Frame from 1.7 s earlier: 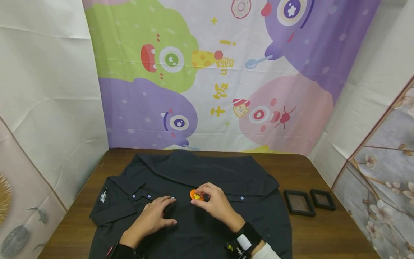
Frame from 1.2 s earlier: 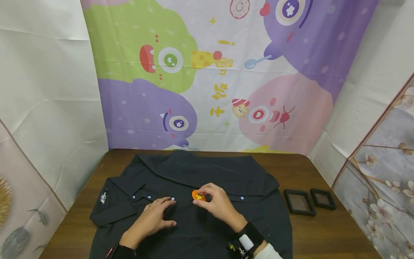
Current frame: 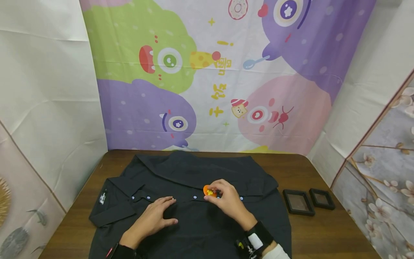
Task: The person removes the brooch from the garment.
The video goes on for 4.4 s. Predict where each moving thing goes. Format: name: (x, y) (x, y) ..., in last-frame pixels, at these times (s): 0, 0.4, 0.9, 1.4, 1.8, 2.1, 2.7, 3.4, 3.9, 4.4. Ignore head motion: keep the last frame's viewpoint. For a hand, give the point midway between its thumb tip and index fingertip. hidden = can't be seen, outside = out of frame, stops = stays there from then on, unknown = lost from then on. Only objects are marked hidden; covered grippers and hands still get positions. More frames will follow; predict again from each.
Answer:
round orange and yellow brooch: (209, 191) (213, 189) (218, 187) (222, 187) (225, 187) (227, 185) (231, 183) (238, 181) (242, 181) (249, 179)
right hand: (204, 191) (207, 189) (212, 188) (216, 187) (219, 186) (221, 185) (225, 182) (231, 181) (235, 180) (242, 179)

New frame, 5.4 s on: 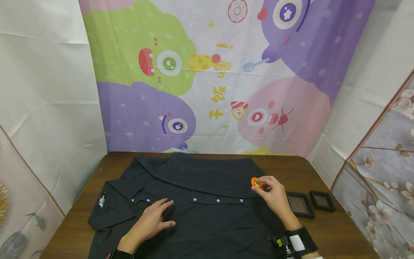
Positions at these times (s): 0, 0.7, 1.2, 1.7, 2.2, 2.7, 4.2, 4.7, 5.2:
round orange and yellow brooch: (257, 183) (262, 182) (269, 182) (273, 184) (280, 184) (287, 186) (305, 188) (308, 188) (315, 191)
right hand: (250, 182) (255, 180) (261, 181) (264, 182) (271, 182) (279, 183) (295, 186) (299, 186) (304, 188)

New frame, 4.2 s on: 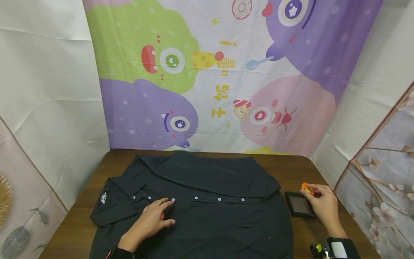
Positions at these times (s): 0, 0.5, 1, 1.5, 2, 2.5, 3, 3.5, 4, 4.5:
round orange and yellow brooch: (307, 189) (311, 189) (318, 192) (323, 194) (329, 197) (327, 197) (328, 198) (324, 199) stops
right hand: (298, 186) (302, 186) (307, 189) (312, 190) (319, 193) (318, 194) (319, 196) (317, 198) (315, 197) (319, 199)

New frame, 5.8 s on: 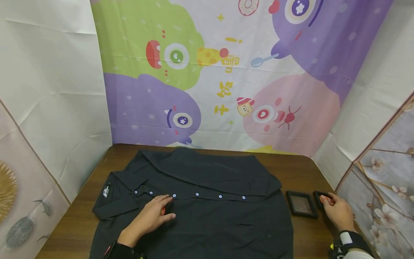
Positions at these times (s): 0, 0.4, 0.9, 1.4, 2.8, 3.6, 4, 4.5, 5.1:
right hand: (318, 192) (316, 190) (313, 189) (312, 188) (294, 185) (292, 184) (286, 183) (275, 181) (265, 178)

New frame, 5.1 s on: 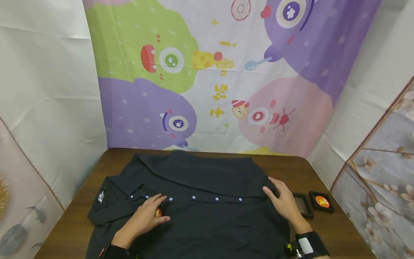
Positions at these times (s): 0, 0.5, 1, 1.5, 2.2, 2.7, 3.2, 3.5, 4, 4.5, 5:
right hand: (261, 180) (255, 180) (247, 181) (242, 181) (233, 183) (227, 183) (221, 184) (218, 184) (210, 186) (206, 188) (202, 189)

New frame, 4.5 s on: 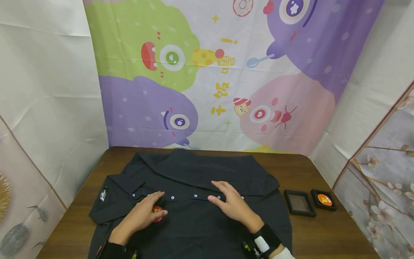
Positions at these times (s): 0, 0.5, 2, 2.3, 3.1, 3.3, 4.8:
right hand: (207, 186) (204, 188) (188, 196) (185, 197) (181, 199) (181, 200) (171, 205)

